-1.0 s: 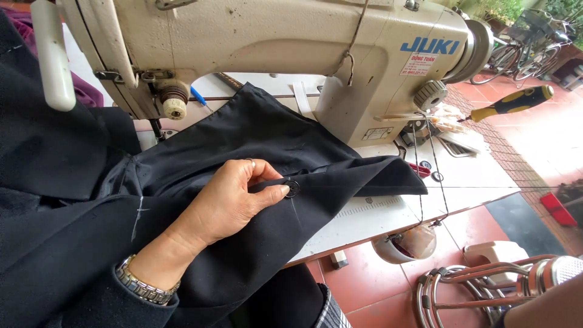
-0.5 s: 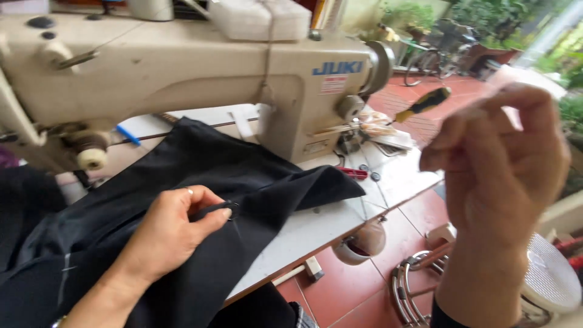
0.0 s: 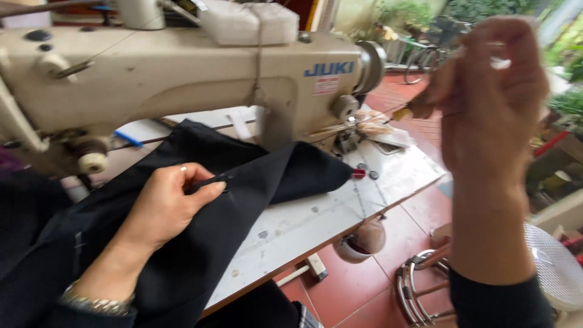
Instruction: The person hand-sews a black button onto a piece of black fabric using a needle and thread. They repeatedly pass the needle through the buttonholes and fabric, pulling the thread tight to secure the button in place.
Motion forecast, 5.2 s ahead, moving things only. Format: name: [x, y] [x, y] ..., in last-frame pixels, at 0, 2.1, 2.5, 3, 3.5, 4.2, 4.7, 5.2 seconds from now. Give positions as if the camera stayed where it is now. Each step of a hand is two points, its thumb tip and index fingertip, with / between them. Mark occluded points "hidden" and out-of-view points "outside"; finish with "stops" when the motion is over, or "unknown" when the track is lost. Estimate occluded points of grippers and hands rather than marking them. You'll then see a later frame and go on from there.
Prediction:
black fabric garment: [173, 205] [125, 225] [125, 224] [126, 223] [126, 224] [125, 224] stops
sewing needle with thread: [407, 108] hidden [233, 201] stops
right hand: [471, 35]/[475, 40] [404, 169]/[406, 157] [246, 209]/[245, 220] [248, 206]/[239, 214] [250, 204]/[243, 215] [253, 210]/[246, 217] [249, 206]/[245, 213] [245, 206]/[245, 218]

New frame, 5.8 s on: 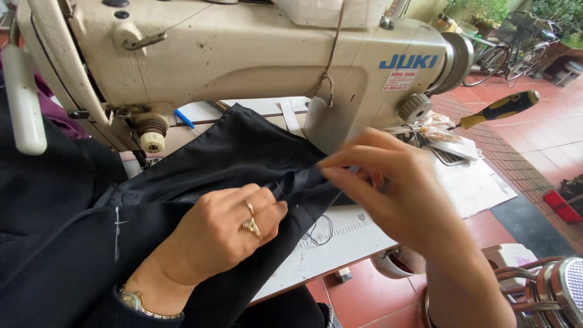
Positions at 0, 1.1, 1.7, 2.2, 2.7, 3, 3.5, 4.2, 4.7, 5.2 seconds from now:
sewing needle with thread: [316, 167] [474, 60] [514, 45] [288, 159] [281, 177] [280, 177] [280, 179] [280, 183] [278, 182] [268, 189]
left hand: [280, 202]/[275, 214] [266, 179]/[238, 206] [267, 180]/[239, 206] [278, 197]/[280, 193] [274, 194]/[276, 196] [275, 194]/[280, 193] [275, 194]/[280, 193] [274, 195]/[275, 194] [274, 193]/[277, 195] [274, 188]/[268, 199]
right hand: [325, 177]/[319, 175] [524, 37]/[524, 46] outside/[570, 48] [301, 153]/[300, 156] [284, 173]/[282, 177] [283, 173]/[281, 178] [283, 174]/[281, 179] [280, 181]/[282, 186] [284, 180]/[277, 178] [271, 189]/[268, 188]

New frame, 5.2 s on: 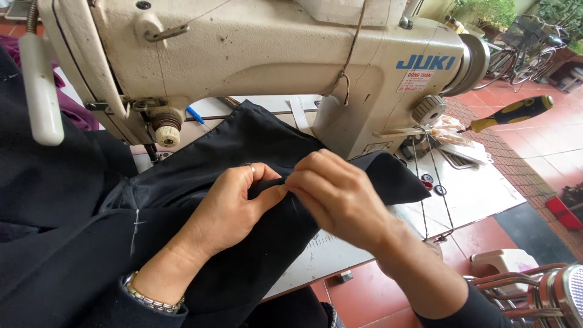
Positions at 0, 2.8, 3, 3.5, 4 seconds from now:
sewing needle with thread: [287, 186] hidden [368, 190] [302, 187] [301, 188]
left hand: [288, 186]/[283, 196] [288, 188]/[283, 184] [286, 182]/[289, 184] [288, 180]/[286, 180] [291, 186]/[285, 180]
right hand: [290, 186]/[287, 185] [559, 141]/[564, 153] [398, 167]/[394, 166] [312, 198]/[312, 204] [318, 203]/[314, 210]

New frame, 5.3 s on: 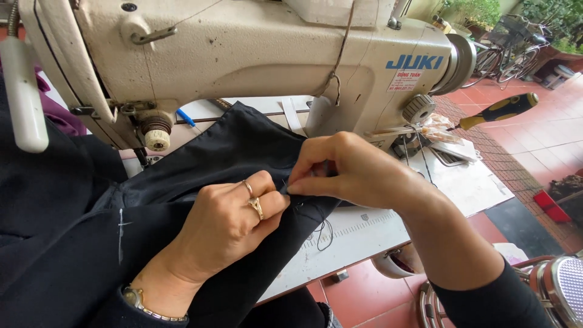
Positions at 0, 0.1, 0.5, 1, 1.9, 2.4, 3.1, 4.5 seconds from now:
black button: [298, 204] [298, 205] [288, 195] [288, 192] [286, 192] [288, 193] stops
sewing needle with thread: [285, 185] [283, 189] [378, 96] [497, 81] [464, 102] [303, 153] [287, 178] [290, 182]
left hand: [279, 202]/[280, 208] [281, 202]/[282, 209] [279, 190]/[283, 203] [275, 181]/[241, 204] [275, 180]/[243, 204] [283, 196]/[283, 197] stops
right hand: [293, 191]/[293, 189] [287, 192]/[293, 194] [403, 90]/[401, 96] [541, 58]/[545, 74] [488, 65]/[501, 61] [316, 144]/[313, 149] [290, 172]/[287, 178] [290, 180]/[291, 183]

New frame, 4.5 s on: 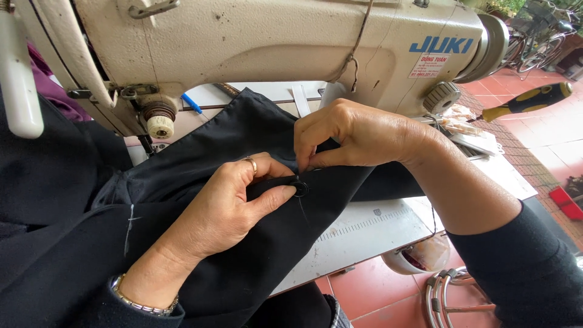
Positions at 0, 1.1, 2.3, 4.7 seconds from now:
black button: [300, 188] [294, 184] [289, 171] [303, 183]
sewing needle with thread: [302, 172] [294, 172] outside hidden
left hand: [295, 190]/[298, 186] [288, 184]/[290, 185] [285, 181]/[274, 187] [293, 192]/[286, 193]
right hand: [302, 170]/[303, 174] [296, 172]/[294, 174] outside unknown

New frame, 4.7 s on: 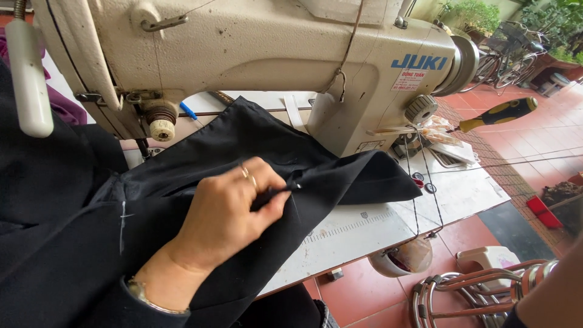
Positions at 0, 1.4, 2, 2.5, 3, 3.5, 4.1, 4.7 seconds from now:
black fabric garment: [178, 200] [185, 199] [182, 200] [184, 202] [182, 203] [186, 201] [191, 200] [186, 203]
black button: [294, 186] [301, 189] [293, 184] [296, 186] [288, 189] [297, 189] [315, 208] [296, 189]
sewing needle with thread: hidden hidden [300, 195] [300, 194] [289, 195] [285, 177] [356, 100] [473, 90]
left hand: [285, 195]/[278, 195] [292, 195]/[282, 199] [286, 187]/[281, 189] [289, 190]/[281, 188] [284, 198]/[277, 193] [289, 198]/[284, 194] [304, 207]/[306, 201] [282, 173]/[244, 195]

